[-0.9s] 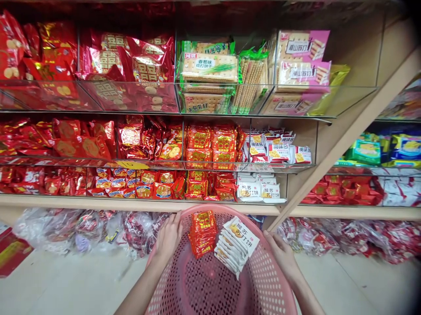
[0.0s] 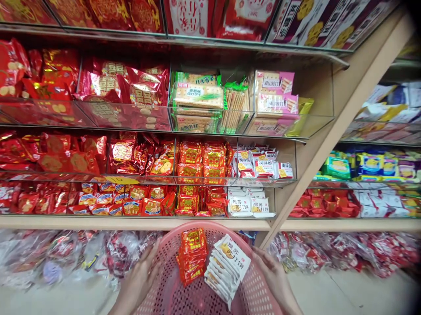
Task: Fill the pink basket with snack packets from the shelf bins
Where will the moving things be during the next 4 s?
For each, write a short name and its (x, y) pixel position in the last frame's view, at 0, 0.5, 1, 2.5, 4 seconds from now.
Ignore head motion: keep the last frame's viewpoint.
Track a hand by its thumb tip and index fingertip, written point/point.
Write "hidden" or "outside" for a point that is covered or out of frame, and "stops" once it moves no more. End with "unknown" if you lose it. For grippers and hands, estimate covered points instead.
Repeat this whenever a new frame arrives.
pink plastic basket: (205, 276) (206, 272) (209, 264) (204, 259) (205, 264)
left hand: (159, 255)/(161, 236) (151, 268)/(151, 247) (178, 228)/(178, 223) stops
right hand: (254, 252)/(250, 247) (260, 259)/(256, 253) (263, 264)/(258, 258) (260, 167)/(261, 175) (267, 161)/(267, 168)

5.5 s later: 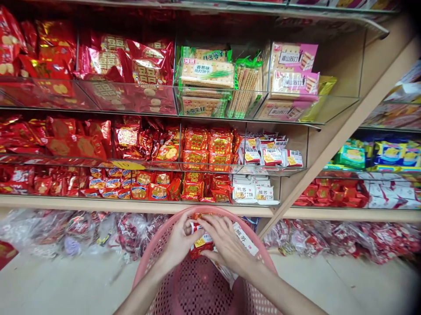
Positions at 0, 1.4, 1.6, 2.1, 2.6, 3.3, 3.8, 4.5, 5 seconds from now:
pink plastic basket: (205, 271) (205, 271) (206, 282) (208, 282) (211, 283) (215, 267) (219, 256) stops
white and red snack packet: (201, 236) (198, 275) (198, 277) (199, 277) (204, 274) (210, 272) stops
left hand: (204, 229)/(198, 211) (175, 234)/(175, 227) (168, 222)/(170, 216) (162, 230)/(165, 224) (152, 247)/(153, 238) (155, 243)/(150, 232) (171, 247)/(168, 231) stops
right hand: (203, 252)/(197, 222) (201, 282)/(196, 257) (200, 289)/(196, 256) (201, 289)/(197, 258) (205, 285)/(202, 256) (220, 226)/(220, 204) (278, 157)/(270, 142) (275, 159)/(264, 141) (271, 160)/(258, 141)

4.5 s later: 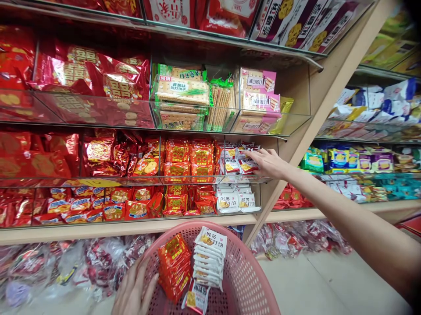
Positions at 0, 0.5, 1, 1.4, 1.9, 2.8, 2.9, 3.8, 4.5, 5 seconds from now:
pink plastic basket: (205, 280) (206, 279) (208, 282) (208, 292) (203, 299) (206, 298) (206, 298) (207, 298) (207, 286) (207, 282)
white and red snack packet: (247, 163) (246, 163) (251, 155) (240, 189) (193, 293) (190, 294) (190, 294) (192, 295) stops
left hand: (153, 278)/(149, 257) (153, 278)/(150, 259) (152, 279)/(150, 259) (154, 279)/(152, 260) (153, 281)/(152, 263) (154, 282)/(153, 265) (154, 282)/(154, 265) (154, 282)/(154, 267) stops
right hand: (253, 169)/(242, 152) (249, 169)/(237, 152) (247, 161)/(247, 139) (240, 203)/(239, 174) (197, 312)/(188, 277) (200, 302)/(185, 283) (200, 300)/(185, 282) outside/(188, 274) (235, 171)/(231, 157) (236, 172)/(226, 151)

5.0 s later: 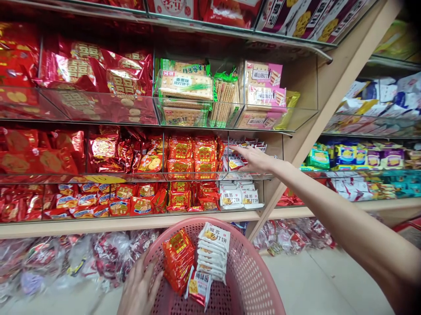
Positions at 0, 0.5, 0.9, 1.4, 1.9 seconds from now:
pink plastic basket: (210, 276) (211, 280) (211, 291) (207, 294) (206, 293)
white and red snack packet: (236, 158) (238, 158) (245, 193) (198, 280) (197, 280)
right hand: (239, 169)/(230, 147) (242, 166)/(236, 144) (246, 204)/(241, 173) (201, 293)/(195, 257) (196, 290)/(192, 259)

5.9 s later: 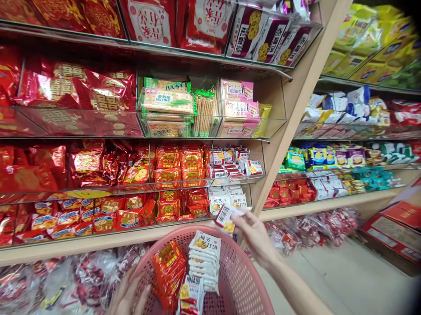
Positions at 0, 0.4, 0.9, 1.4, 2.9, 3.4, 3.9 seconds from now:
pink plastic basket: (196, 280) (196, 306) (196, 306) (196, 306) hidden hidden (209, 284)
white and red snack packet: (228, 218) (210, 257) (207, 259) (190, 260) (196, 280) stops
left hand: (143, 290)/(145, 275) (179, 276)/(178, 252) (204, 281)/(202, 243) (192, 271)/(190, 235) (238, 179)/(240, 176) (226, 159)/(226, 162) (233, 157)/(230, 157)
right hand: (238, 210)/(237, 203) (218, 253)/(216, 248) (212, 263)/(216, 248) (223, 261)/(224, 251) unknown

